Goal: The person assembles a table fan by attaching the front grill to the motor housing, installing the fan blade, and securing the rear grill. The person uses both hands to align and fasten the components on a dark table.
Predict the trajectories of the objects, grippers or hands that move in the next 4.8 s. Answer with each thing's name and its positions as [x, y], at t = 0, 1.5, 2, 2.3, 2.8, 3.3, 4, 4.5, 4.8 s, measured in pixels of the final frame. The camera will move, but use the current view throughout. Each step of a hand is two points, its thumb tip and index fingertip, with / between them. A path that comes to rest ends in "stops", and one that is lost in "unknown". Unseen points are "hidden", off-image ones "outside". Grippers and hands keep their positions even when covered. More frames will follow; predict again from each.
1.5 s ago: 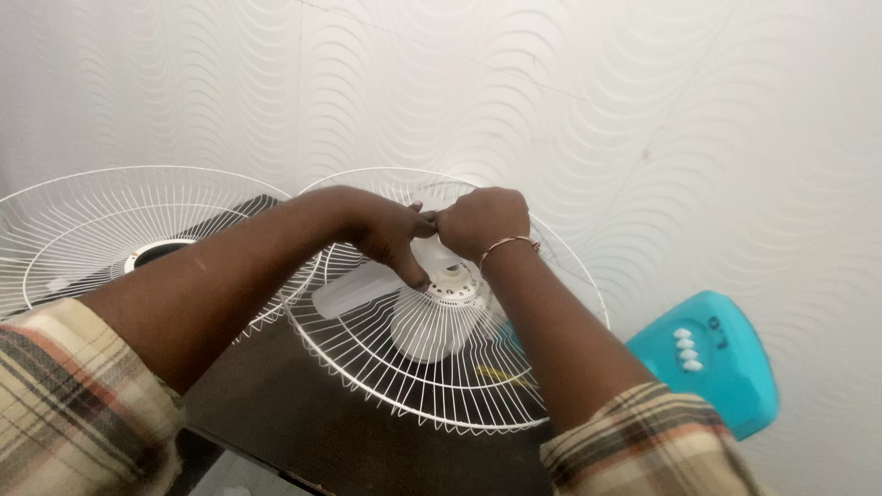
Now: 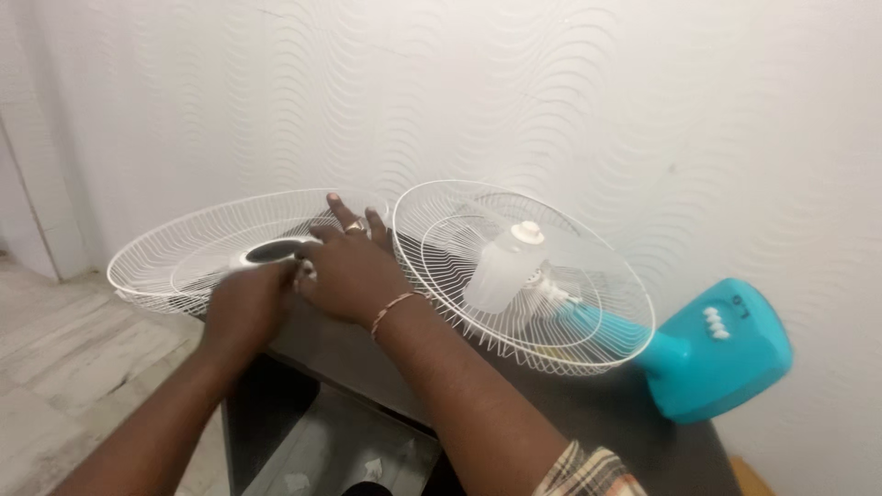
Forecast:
white wire front fan grill: [255, 251] [452, 147] [518, 237] [512, 259] [512, 263] stops
left hand: [293, 283]/[299, 272] [258, 144]/[288, 137] [390, 181]/[388, 193] [390, 207]/[378, 206] [397, 207]/[381, 213] [395, 213]/[379, 216] [396, 210]/[370, 215] stops
right hand: [301, 279]/[296, 255] [647, 161]/[658, 150] [667, 263]/[680, 257] [641, 293]/[654, 287] [640, 291]/[652, 288] [644, 298]/[649, 292] [653, 299]/[644, 290] [662, 299]/[644, 286] [661, 302]/[644, 290]

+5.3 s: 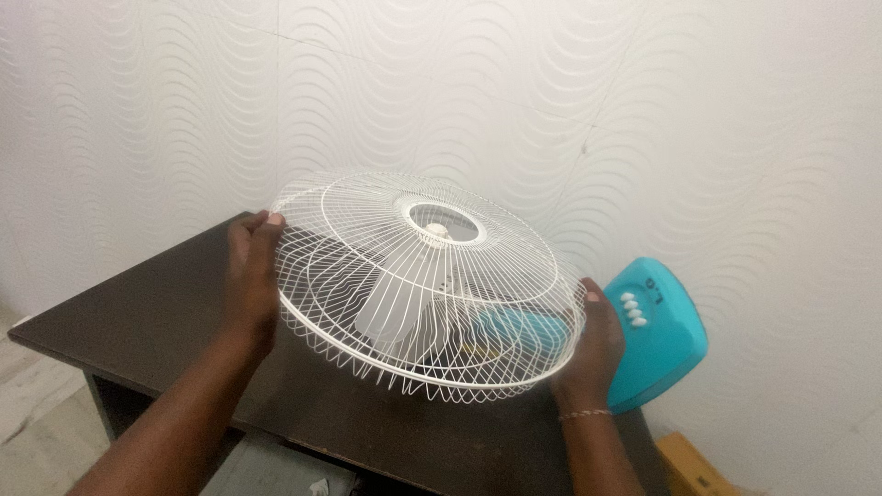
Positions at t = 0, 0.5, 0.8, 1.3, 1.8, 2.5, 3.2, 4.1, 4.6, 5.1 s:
white wire front fan grill: [431, 273] [427, 270] [428, 270] [421, 262] [419, 260] [424, 270] stops
left hand: [277, 221]/[267, 216] [282, 213]/[270, 211] [288, 212]/[269, 208] [267, 162]/[252, 171] [296, 163]/[296, 190] [306, 174]/[302, 189] [301, 168]/[293, 185] [284, 156]/[290, 180] [272, 149]/[289, 176] [271, 153]/[288, 180]
right hand: [595, 296]/[579, 279] [594, 296]/[574, 279] [595, 294]/[578, 276] [573, 278]/[552, 266] [578, 263]/[562, 253] [575, 266]/[555, 261] [600, 264]/[563, 259] [605, 259]/[565, 257] [610, 262]/[563, 258] [599, 265]/[563, 258]

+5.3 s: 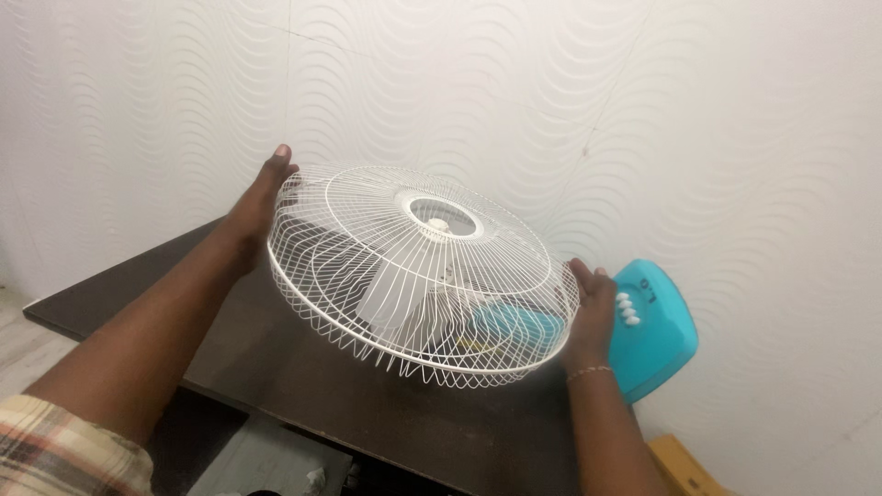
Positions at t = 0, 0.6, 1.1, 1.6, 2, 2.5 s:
white wire front fan grill: [426, 266] [424, 271] [413, 280] stops
left hand: [282, 151]/[293, 175] [264, 156]/[282, 178] [221, 151]/[253, 171] [304, 155]/[307, 110] [452, 341]/[465, 202] unknown
right hand: [602, 273]/[569, 260] [624, 295]/[579, 278] [648, 294]/[621, 275] [618, 245]/[618, 202] [466, 338]/[497, 189] outside/[786, 273]

